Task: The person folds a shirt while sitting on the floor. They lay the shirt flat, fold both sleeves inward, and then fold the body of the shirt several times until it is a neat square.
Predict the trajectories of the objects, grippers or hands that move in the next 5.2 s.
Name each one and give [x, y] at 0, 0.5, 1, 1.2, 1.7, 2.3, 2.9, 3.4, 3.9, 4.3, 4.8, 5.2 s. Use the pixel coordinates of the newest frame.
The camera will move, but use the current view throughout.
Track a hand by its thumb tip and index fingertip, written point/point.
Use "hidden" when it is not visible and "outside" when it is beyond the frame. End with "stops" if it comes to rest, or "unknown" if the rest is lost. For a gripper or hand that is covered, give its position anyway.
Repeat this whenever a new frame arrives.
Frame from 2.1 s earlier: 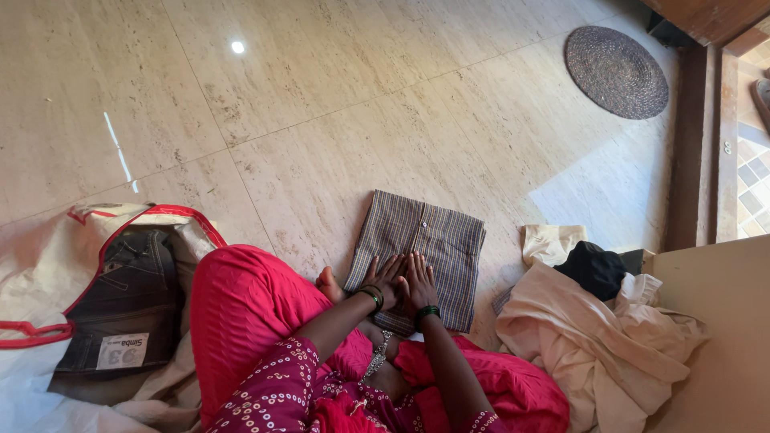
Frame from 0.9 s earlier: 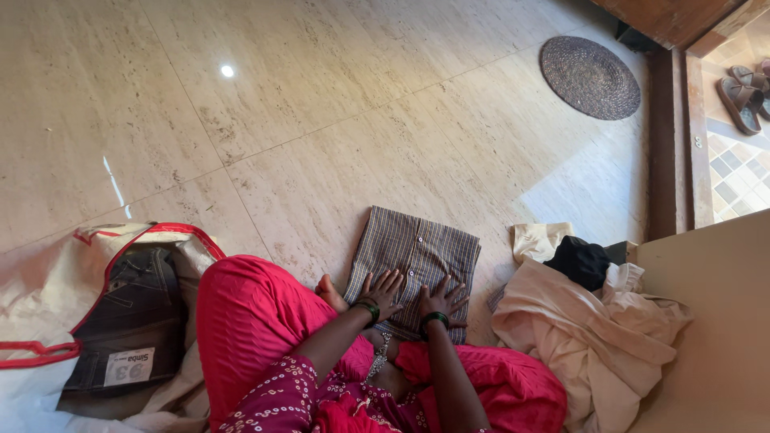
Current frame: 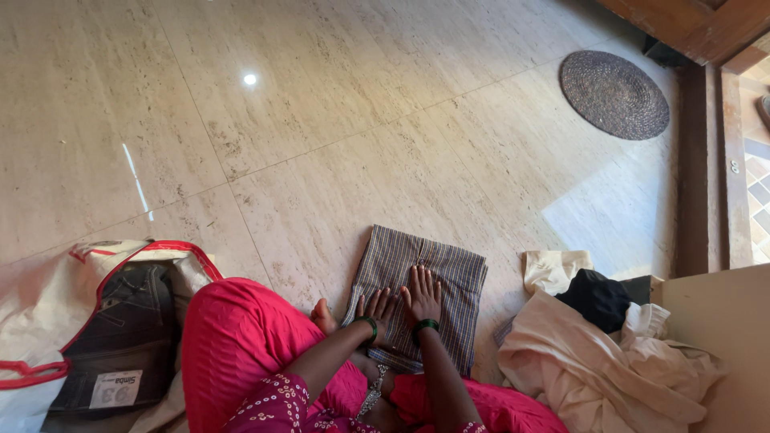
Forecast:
brown striped collared shirt: [416, 300] [416, 300] [422, 298] [422, 295] [421, 313] [419, 271] [419, 305] [423, 305] [421, 312] [424, 310] [412, 295] [412, 295]
left hand: [398, 345]/[394, 292] [398, 346]/[399, 292] [373, 294]/[352, 268] [379, 301]/[354, 278] [368, 272]/[371, 265] [357, 273]/[337, 252] [362, 320]/[363, 302] [401, 369]/[413, 328] [394, 372]/[406, 335] [397, 370]/[409, 335] [396, 375]/[402, 342] [391, 361]/[396, 321]
right hand: [402, 283]/[416, 262] [454, 296]/[489, 299] [446, 330]/[484, 326] [442, 326]/[474, 322] [502, 332]/[491, 313] [482, 316]/[493, 322] [464, 335]/[486, 328] [422, 277]/[437, 270] [441, 298]/[435, 300] [448, 292]/[443, 292] [431, 308]/[445, 313] [408, 354]/[432, 331]

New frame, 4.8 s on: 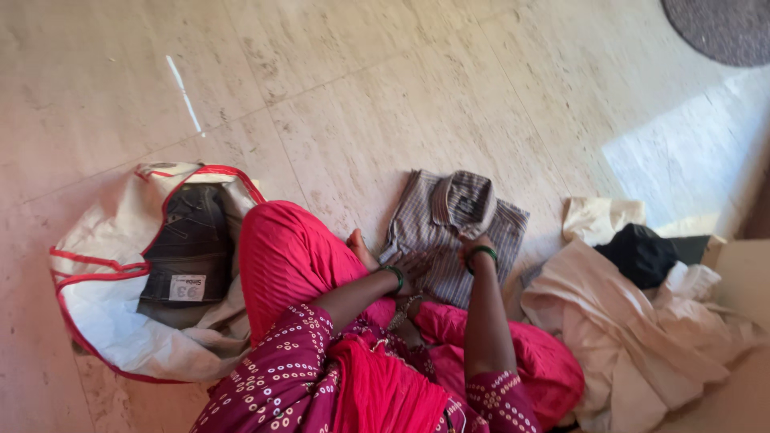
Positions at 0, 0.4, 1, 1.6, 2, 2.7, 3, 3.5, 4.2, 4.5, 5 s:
left hand: [423, 294]/[430, 266] [418, 281]/[426, 245] [429, 235]/[433, 211] [430, 222]/[429, 194] [430, 219]/[430, 192] [434, 198]/[430, 175] [436, 158]/[435, 133] [425, 161]/[418, 136] [428, 228]/[435, 204] stops
right hand: [461, 234]/[476, 241] [436, 276]/[461, 257] [424, 229]/[441, 211] [475, 189]/[485, 167] [460, 203]/[485, 199] [437, 213]/[449, 195] [438, 212]/[449, 195] [437, 212]/[448, 193] [440, 218]/[459, 202] [467, 191]/[481, 173] [471, 194]/[500, 188]

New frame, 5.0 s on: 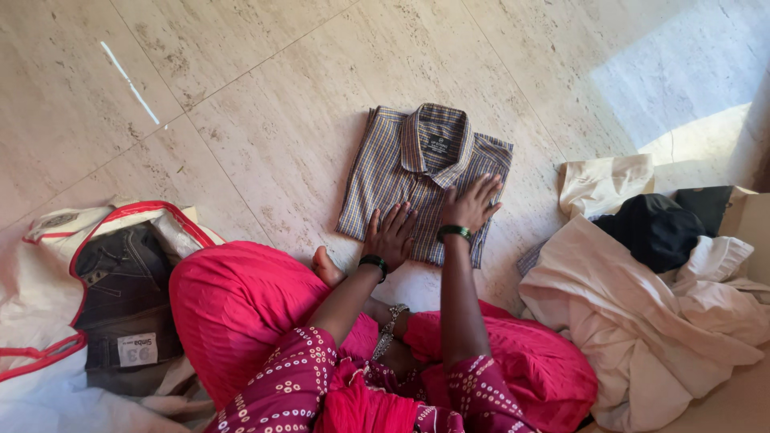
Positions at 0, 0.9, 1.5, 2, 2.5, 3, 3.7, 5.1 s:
left hand: [410, 239]/[414, 211] [418, 251]/[418, 221] [423, 253]/[422, 222] [425, 248]/[421, 216] [434, 234]/[432, 204] [438, 238]/[450, 216] [380, 184]/[371, 156] [448, 257]/[439, 214]
right hand: [455, 188]/[488, 175] [462, 215]/[482, 195] [429, 223]/[449, 198] [472, 192]/[501, 176] [431, 233]/[444, 210] [428, 243]/[437, 217] [464, 205]/[493, 184] [443, 229]/[462, 203]

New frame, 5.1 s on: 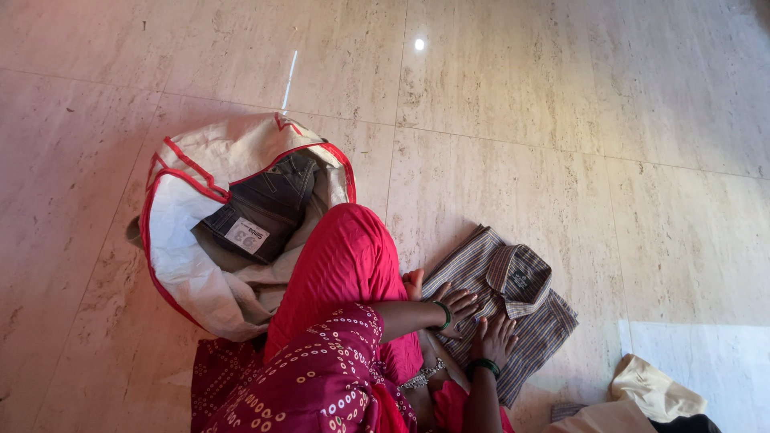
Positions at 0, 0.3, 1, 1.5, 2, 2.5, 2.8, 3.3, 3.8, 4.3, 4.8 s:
left hand: [466, 340]/[481, 303] [460, 343]/[476, 302] [461, 345]/[479, 302] [461, 332]/[475, 299] [459, 335]/[472, 299] [459, 335]/[474, 298] [459, 339]/[473, 298] [447, 343]/[464, 302] [443, 337]/[463, 293] [443, 327]/[465, 284] [450, 319]/[468, 288]
right hand: [484, 310]/[509, 305] [494, 305]/[518, 305] [527, 332]/[560, 351] [470, 300]/[498, 293] [472, 298]/[497, 290] [479, 301]/[506, 300] [525, 348]/[549, 372] [466, 298]/[491, 289] [499, 290]/[512, 288] [486, 300]/[508, 296] [444, 293]/[468, 281]

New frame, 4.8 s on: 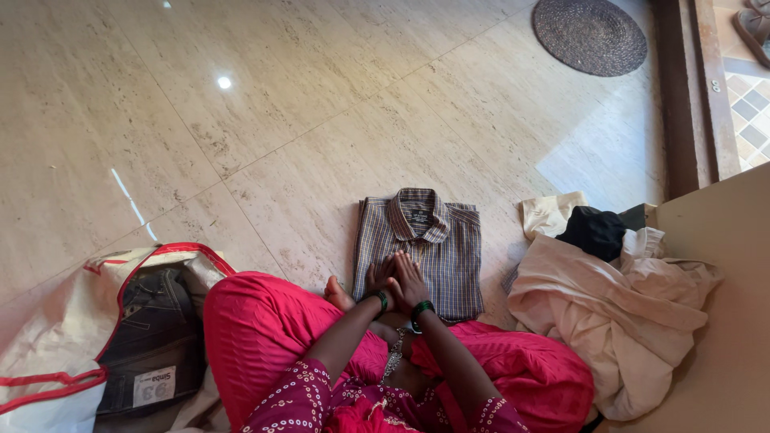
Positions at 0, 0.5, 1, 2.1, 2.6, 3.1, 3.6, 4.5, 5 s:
left hand: [409, 288]/[402, 253] [401, 260]/[396, 233] [401, 255]/[395, 229] [385, 254]/[371, 229] [384, 217]/[369, 193] [385, 253]/[368, 226] [401, 283]/[386, 251] [415, 320]/[406, 279] [416, 303]/[412, 271]
right hand: [386, 275]/[396, 249] [401, 259]/[412, 238] [403, 252]/[415, 233] [429, 261]/[448, 244] [429, 224]/[442, 209] [426, 262]/[442, 244] [424, 281]/[438, 260] [447, 235]/[464, 219] [411, 283]/[421, 265]

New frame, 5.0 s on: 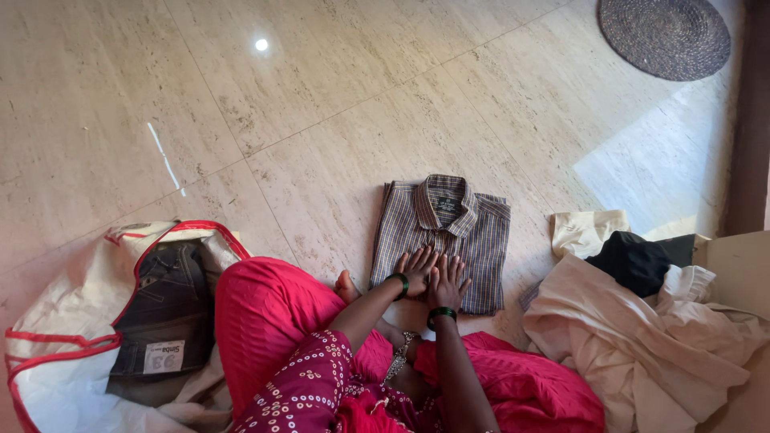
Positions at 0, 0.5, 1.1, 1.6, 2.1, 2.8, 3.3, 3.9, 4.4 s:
left hand: [437, 284]/[437, 251] [417, 261]/[426, 238] [410, 210]/[403, 182] [410, 236]/[393, 209] [439, 276]/[439, 245] [431, 294]/[427, 242] [440, 280]/[439, 231] [453, 250]/[444, 224] [450, 263]/[476, 269]
right hand: [434, 263]/[448, 247] [435, 262]/[447, 245] [434, 255]/[446, 236] [440, 256]/[454, 238] [449, 256]/[456, 241] [455, 242]/[472, 223] [467, 248]/[488, 233] [433, 257]/[447, 234] [472, 293]/[480, 299]

